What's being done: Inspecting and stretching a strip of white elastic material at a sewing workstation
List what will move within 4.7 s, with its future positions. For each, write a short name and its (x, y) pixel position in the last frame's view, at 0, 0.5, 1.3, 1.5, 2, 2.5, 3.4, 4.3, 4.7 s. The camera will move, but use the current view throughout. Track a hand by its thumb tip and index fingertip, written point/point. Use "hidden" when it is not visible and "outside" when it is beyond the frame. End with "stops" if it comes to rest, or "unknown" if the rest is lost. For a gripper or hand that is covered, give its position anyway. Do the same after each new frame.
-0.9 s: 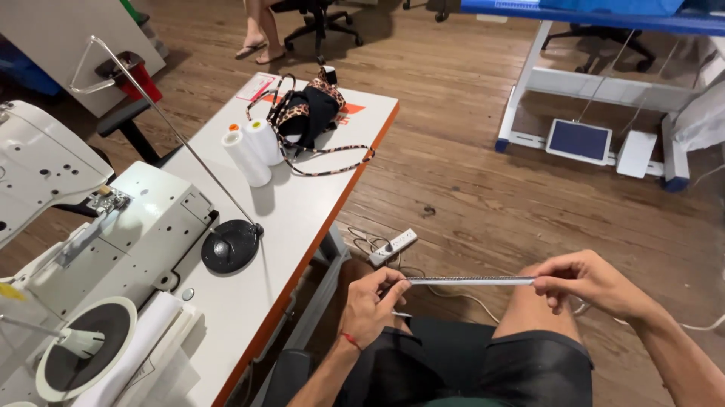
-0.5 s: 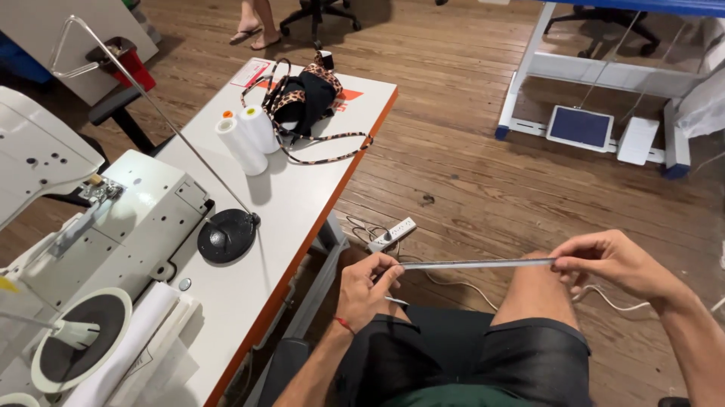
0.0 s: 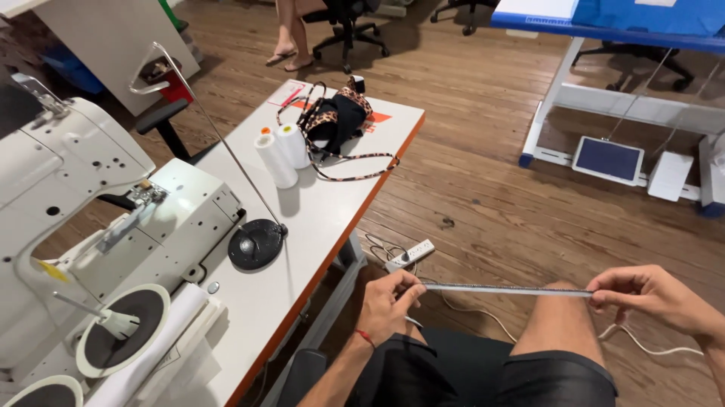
white elastic strip: (507, 291) (514, 288) (471, 335) (470, 330) (464, 347) (450, 351) (441, 353) (453, 369) (453, 358)
left hand: (424, 287)/(422, 293) (424, 286)/(422, 290) (470, 336)/(466, 333) (466, 333)/(462, 336) (462, 349)/(459, 352) (448, 355)/(442, 354) (442, 358)/(431, 339) (454, 375)/(438, 349) (449, 361)/(442, 352)
right hand: (595, 298)/(583, 297) (608, 297)/(598, 297) (480, 341)/(477, 342) (477, 334)/(474, 333) (467, 349)/(466, 351) (453, 356)/(453, 356) (445, 357)/(450, 356) (452, 372)/(443, 355) (456, 359)/(451, 354)

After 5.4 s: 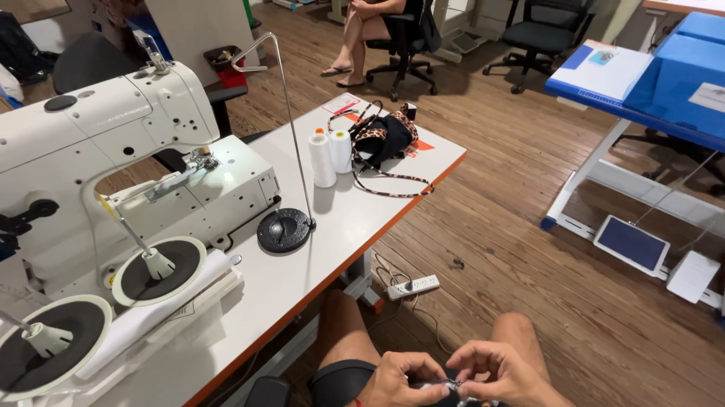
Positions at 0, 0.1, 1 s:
right hand: (457, 391)/(450, 367) (457, 391)/(451, 366) (452, 393)/(449, 385)

